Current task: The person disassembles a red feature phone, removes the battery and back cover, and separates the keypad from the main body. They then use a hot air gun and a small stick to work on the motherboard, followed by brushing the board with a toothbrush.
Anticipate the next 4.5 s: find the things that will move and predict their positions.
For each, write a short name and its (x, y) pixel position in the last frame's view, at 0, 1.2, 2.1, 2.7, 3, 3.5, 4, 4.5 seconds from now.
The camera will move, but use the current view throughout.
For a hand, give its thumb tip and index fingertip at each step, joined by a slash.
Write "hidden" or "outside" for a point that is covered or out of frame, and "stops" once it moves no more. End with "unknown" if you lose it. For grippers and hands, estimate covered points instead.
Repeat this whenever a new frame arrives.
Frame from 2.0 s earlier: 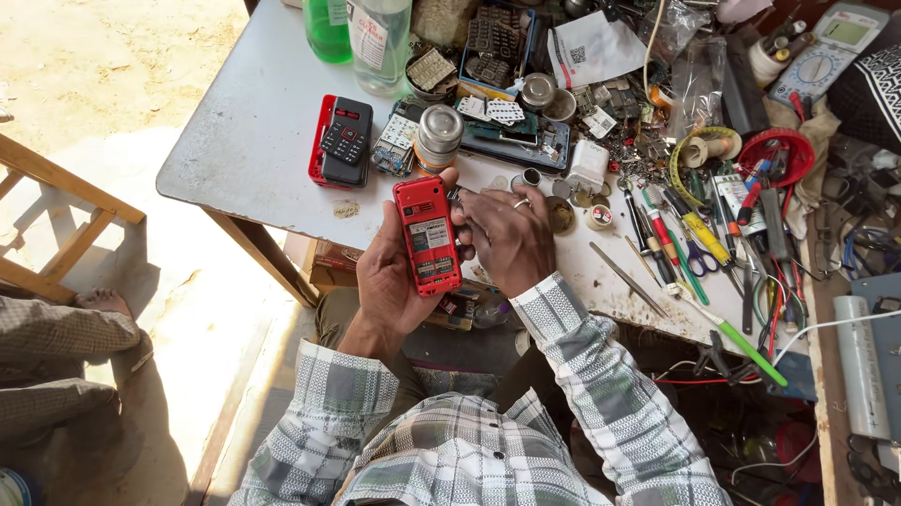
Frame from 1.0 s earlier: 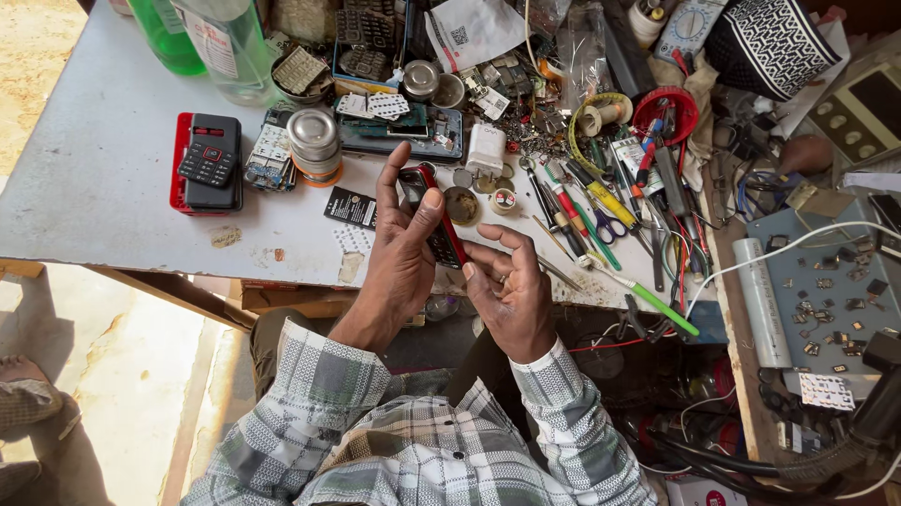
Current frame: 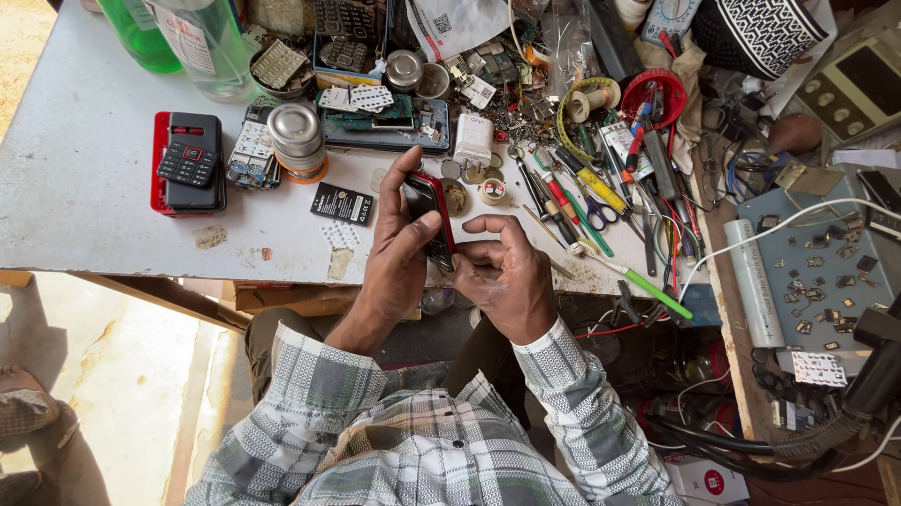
red phone housing frame: (436, 218) (499, 251) (456, 206) (472, 211) (472, 205) (462, 196) (477, 200) (490, 223)
black phone front cover: (425, 222) (484, 253) (445, 215) (460, 215) (460, 214) (453, 209) (462, 215) (474, 228)
left hand: (435, 230)/(413, 153) (461, 291)/(495, 184) (459, 254)/(409, 153) (470, 271)/(443, 151) (469, 264)/(445, 148) (471, 262)/(440, 151) (449, 260)/(444, 140) (441, 257)/(482, 174)
right hand: (456, 262)/(471, 227) (518, 270)/(511, 217) (498, 257)/(504, 244) (480, 260)/(500, 195) (479, 253)/(503, 179) (476, 229)/(484, 178) (499, 224)/(500, 211) (514, 252)/(510, 189)

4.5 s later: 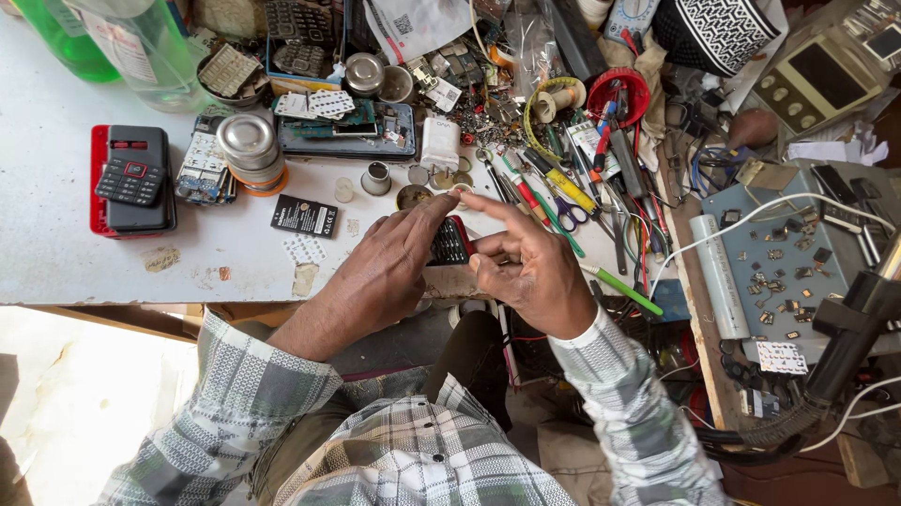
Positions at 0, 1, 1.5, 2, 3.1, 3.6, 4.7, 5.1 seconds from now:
red phone housing frame: (458, 239) (456, 235) (440, 241) (417, 247) (364, 226) (278, 250) (268, 173) (280, 224)
black phone front cover: (442, 243) (426, 234) (313, 217) (256, 241) (232, 235) stops
phone motherboard with screen: hidden (444, 239) (437, 241) (411, 245) hidden (277, 253) (193, 266) (197, 258)
white keypad dome sheet: hidden (454, 233) (464, 239) (441, 248) hidden hidden hidden hidden
left hand: (410, 274)/(447, 189) (415, 283)/(438, 190) (343, 255)/(304, 157) (259, 268)/(181, 201) (263, 246)/(319, 215) (181, 257)/(249, 196) (92, 279)/(145, 209) (88, 260)/(154, 187)
right hand: (483, 269)/(476, 204) (474, 246)/(460, 201) (479, 240)/(471, 206) (452, 249)/(444, 230) (400, 263)/(404, 231) (312, 306)/(305, 259) (291, 236)/(312, 170) (292, 255)/(294, 190)

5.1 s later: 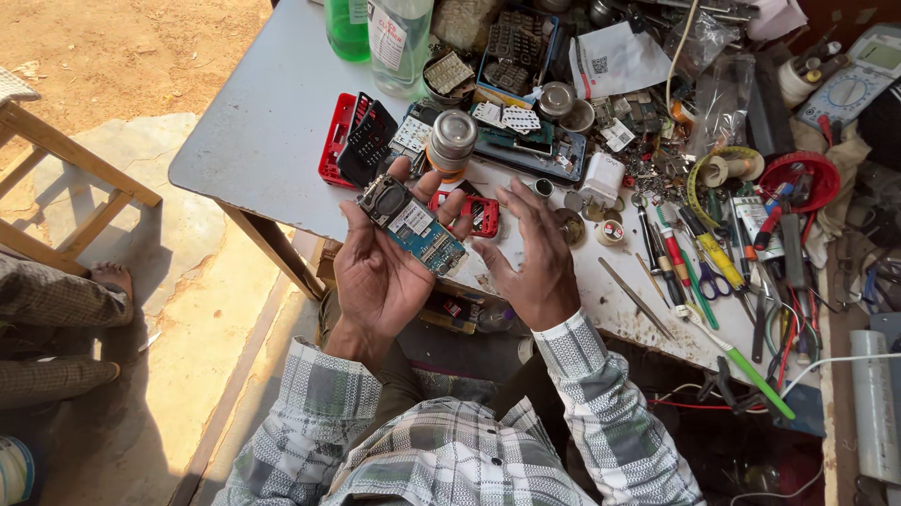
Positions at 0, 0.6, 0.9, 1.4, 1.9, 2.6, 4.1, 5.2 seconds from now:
phone motherboard with screen: (412, 225) (575, 247) (581, 248) (579, 247) (587, 244) (621, 260) (617, 278) (577, 239)
white keypad dome sheet: hidden hidden hidden hidden hidden (616, 290) (617, 313) (597, 269)
metal tweezers: (635, 297) (635, 297) (635, 297) (635, 297) (635, 297) hidden hidden (692, 288)
left hand: (344, 202)/(404, 159) (541, 197)/(614, 202) (547, 192)/(619, 202) (549, 192)/(622, 202) (554, 199)/(624, 205) (599, 241)/(623, 208) (605, 281)/(610, 227) (580, 254)/(560, 212)
right hand: (476, 245)/(503, 191) (591, 307)/(602, 289) (593, 306)/(603, 287) (592, 305)/(602, 286) (581, 307)/(613, 274) (637, 305)/(621, 276) (636, 328)/(637, 300) (659, 281)/(680, 273)

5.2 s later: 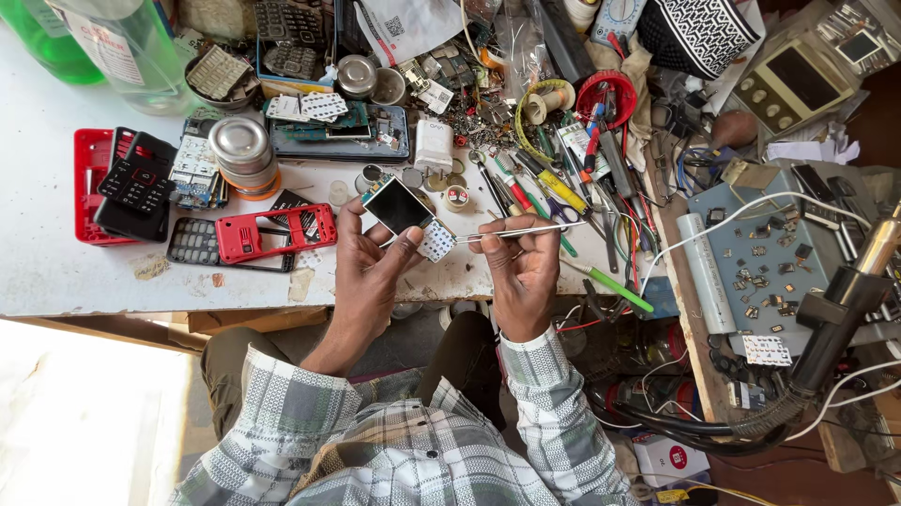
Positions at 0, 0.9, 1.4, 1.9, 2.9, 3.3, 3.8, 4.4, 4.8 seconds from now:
phone motherboard with screen: (407, 218) (409, 218) (413, 224) (415, 224) (423, 221) (438, 231) (433, 224) (421, 229) (426, 231)
white keypad dome sheet: (435, 242) (430, 244) (434, 249) (436, 250) (442, 248) (437, 233) (430, 215) (416, 210) (414, 212)
metal tweezers: (525, 231) (524, 256) (502, 279) (501, 276) hidden hidden hidden hidden (501, 245)
left hand: (413, 232)/(382, 196) (403, 221)/(389, 196) (406, 226)/(393, 201) (411, 227)/(398, 200) (438, 267)/(386, 170) (446, 278)/(412, 180) (441, 276)/(404, 173) (410, 221)/(405, 179) (413, 225)/(399, 186)
right hand: (490, 236)/(507, 221) (501, 259)/(515, 244) (464, 284)/(480, 268) (468, 279)/(484, 265) (495, 256)/(492, 243) (503, 238)/(506, 233) (444, 239)/(443, 229) (518, 268)/(502, 238) (479, 281)/(486, 252)

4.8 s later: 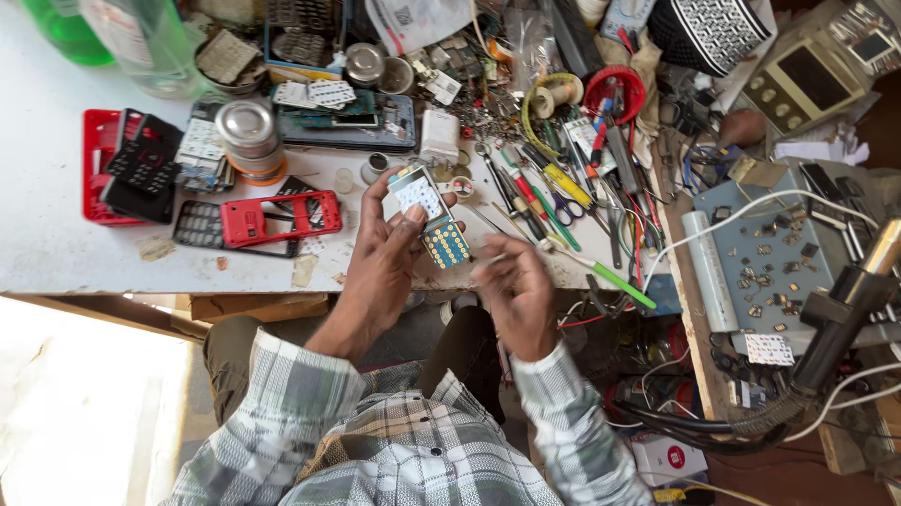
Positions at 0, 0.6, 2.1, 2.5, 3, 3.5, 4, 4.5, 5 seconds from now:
phone motherboard with screen: (429, 218) (481, 271) (490, 279) (488, 279) (491, 293) stops
hot air gun: (845, 309) (845, 309) (845, 309) (845, 309) (845, 309) (870, 350) (533, 399) (493, 427) (498, 413)
left hand: (417, 211)/(404, 172) (440, 287)/(465, 234) (472, 331)/(484, 312) (466, 330)/(478, 311) (456, 332)/(460, 301) (435, 348)/(440, 337) (465, 369)/(489, 337) (495, 407)/(512, 372) (502, 394)/(528, 359)
right hand: (481, 270)/(489, 241) (489, 320)/(491, 306) (536, 309)/(514, 314) (533, 306)/(510, 312) (760, 362)/(815, 377) (835, 364)/(883, 365) (528, 437)/(522, 410) (470, 432)/(480, 398) (477, 425)/(481, 393)

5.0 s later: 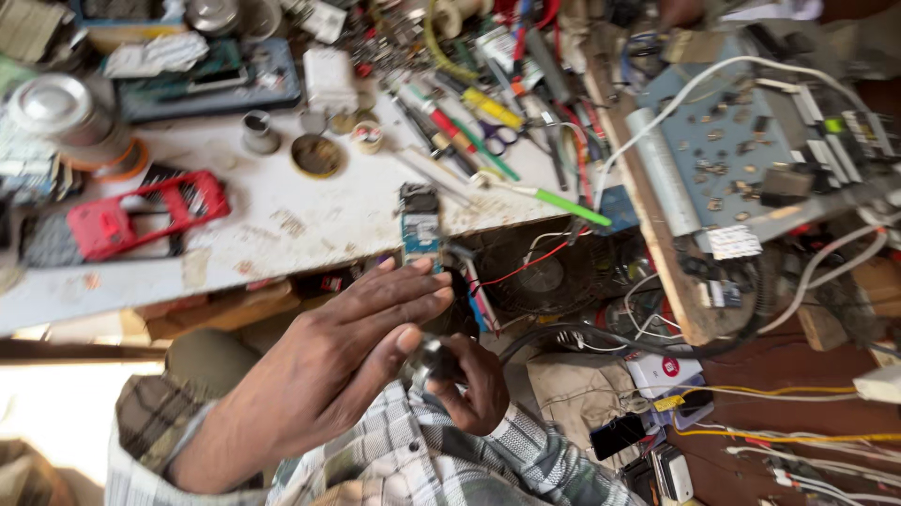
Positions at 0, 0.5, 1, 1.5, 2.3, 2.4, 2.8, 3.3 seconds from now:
metal tweezers: (438, 177) (438, 177) (438, 177) (434, 172) (427, 164) (438, 192) (482, 305) (471, 300)
hot air gun: (436, 360) (432, 351) (451, 391) (364, 369) (364, 342) (370, 345) (372, 322) (375, 324)
left hand: (408, 337)/(439, 291) (354, 305)/(387, 269) (435, 349)/(448, 332) (414, 386)/(413, 371) (412, 366)/(405, 341) (414, 367)/(406, 339) (409, 346)/(407, 327) (410, 343)/(407, 318)
right hand: (431, 377)/(433, 342) (442, 381)/(443, 339) (435, 409)/(436, 379) (564, 309)/(577, 296) (453, 188)/(451, 160) (475, 173)/(474, 144) (482, 315)/(472, 303) (470, 310)/(463, 300)

